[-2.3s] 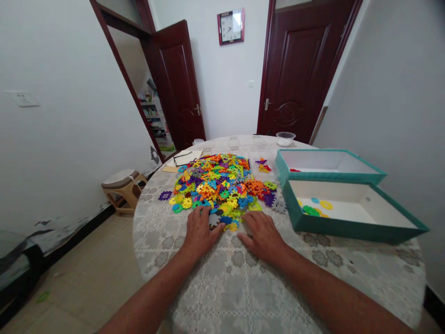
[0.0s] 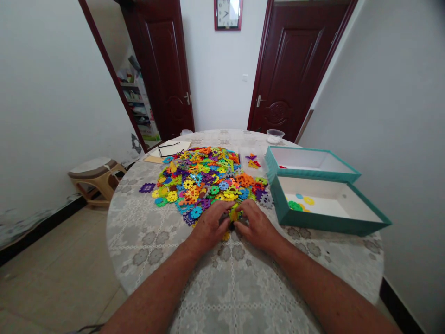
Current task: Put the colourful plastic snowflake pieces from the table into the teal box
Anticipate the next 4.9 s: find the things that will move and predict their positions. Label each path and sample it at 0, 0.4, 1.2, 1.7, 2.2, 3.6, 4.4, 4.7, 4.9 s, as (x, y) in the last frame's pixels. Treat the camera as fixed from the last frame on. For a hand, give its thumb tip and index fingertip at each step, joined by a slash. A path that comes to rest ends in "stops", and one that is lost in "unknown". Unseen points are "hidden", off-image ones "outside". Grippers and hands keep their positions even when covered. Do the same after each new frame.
small yellow snowflake piece: hidden hidden hidden (251, 202) (294, 187) hidden hidden hidden hidden
lime green plastic pieces: (234, 214) (234, 214) (235, 216) (238, 222) (238, 222) (238, 222) (238, 219) (236, 218) (244, 213)
left hand: (228, 219)/(236, 205) (228, 218)/(234, 206) (227, 214)/(235, 211) (219, 214)/(232, 204) (221, 212)/(229, 204) (214, 210)/(223, 210) (220, 214)/(227, 207) (223, 218)/(229, 212) (225, 228)/(226, 211)
right hand: (239, 222)/(236, 215) (239, 224)/(239, 219) (236, 225)/(235, 225) (251, 206)/(247, 207) (298, 188)/(298, 194) (289, 189)/(284, 185) (243, 215)/(243, 213) (242, 216)/(242, 209) (247, 210)/(245, 206)

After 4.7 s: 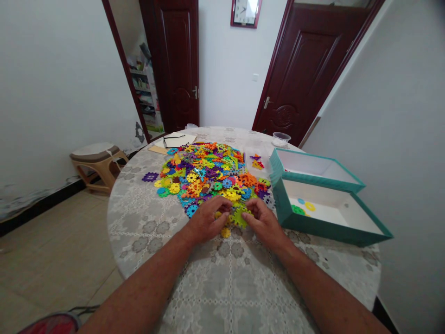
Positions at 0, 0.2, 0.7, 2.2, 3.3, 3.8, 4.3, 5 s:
lime green plastic pieces: (239, 215) (247, 211) (242, 219) (245, 213) (294, 162) (286, 168) hidden hidden
purple square plastic piece: hidden hidden hidden (224, 222) (224, 222) (224, 222) (224, 222) (233, 217)
left hand: (226, 214)/(232, 209) (226, 224)/(228, 207) (225, 220)/(228, 209) (228, 201)/(230, 198) (217, 201)/(217, 199) (204, 194)/(205, 194) (198, 190)/(200, 187) (213, 230)/(206, 204)
right hand: (244, 214)/(244, 207) (249, 209)/(247, 205) (246, 217)/(245, 216) (246, 211)/(244, 203) (295, 165)/(294, 158) (291, 167)/(288, 166) (232, 227)/(228, 216) (236, 225)/(232, 210)

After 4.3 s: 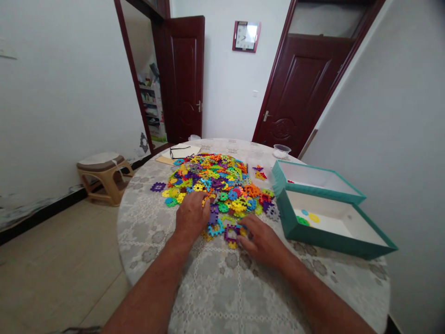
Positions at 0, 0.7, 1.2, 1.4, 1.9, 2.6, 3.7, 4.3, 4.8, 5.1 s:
purple square plastic piece: (232, 233) (240, 227) (254, 222) (256, 218) (248, 222) (246, 223) (288, 188) (294, 176) hidden hidden
blue toothed ring piece: (216, 227) (216, 227) hidden hidden hidden (225, 215) hidden hidden hidden hidden
left hand: (207, 199)/(209, 197) (220, 240)/(214, 213) (245, 243)/(240, 223) (241, 231)/(241, 221) (238, 228)/(244, 221) (231, 202)/(232, 207) (215, 207)/(211, 208) (209, 218)/(199, 214) (209, 224)/(204, 220) (215, 225)/(213, 223)
right hand: (240, 237)/(236, 226) (243, 235)/(240, 220) (255, 229)/(252, 214) (259, 224)/(255, 214) (256, 217)/(252, 214) (249, 223)/(250, 225) (289, 189)/(287, 187) (298, 176)/(299, 179) (293, 173)/(292, 173) (240, 242)/(238, 229)

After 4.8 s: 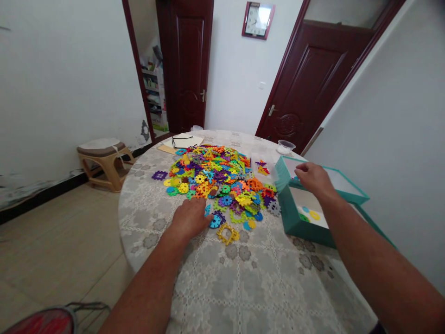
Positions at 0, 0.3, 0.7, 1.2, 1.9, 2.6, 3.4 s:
yellow toothed ring piece: (227, 234) (227, 234) (233, 242) (237, 242) (245, 237) (250, 222) (306, 171)
left hand: (210, 215)/(205, 211) (215, 217)/(213, 214) (217, 222)/(219, 215) (232, 231)/(233, 218) (229, 219)/(237, 210) (238, 219)/(238, 212) (229, 210)/(229, 208)
right hand: (297, 170)/(296, 170) (241, 235)/(238, 222) (235, 246)/(233, 233) (237, 247)/(235, 238) (246, 239)/(244, 239) (246, 219)/(242, 220) (306, 172)/(308, 173)

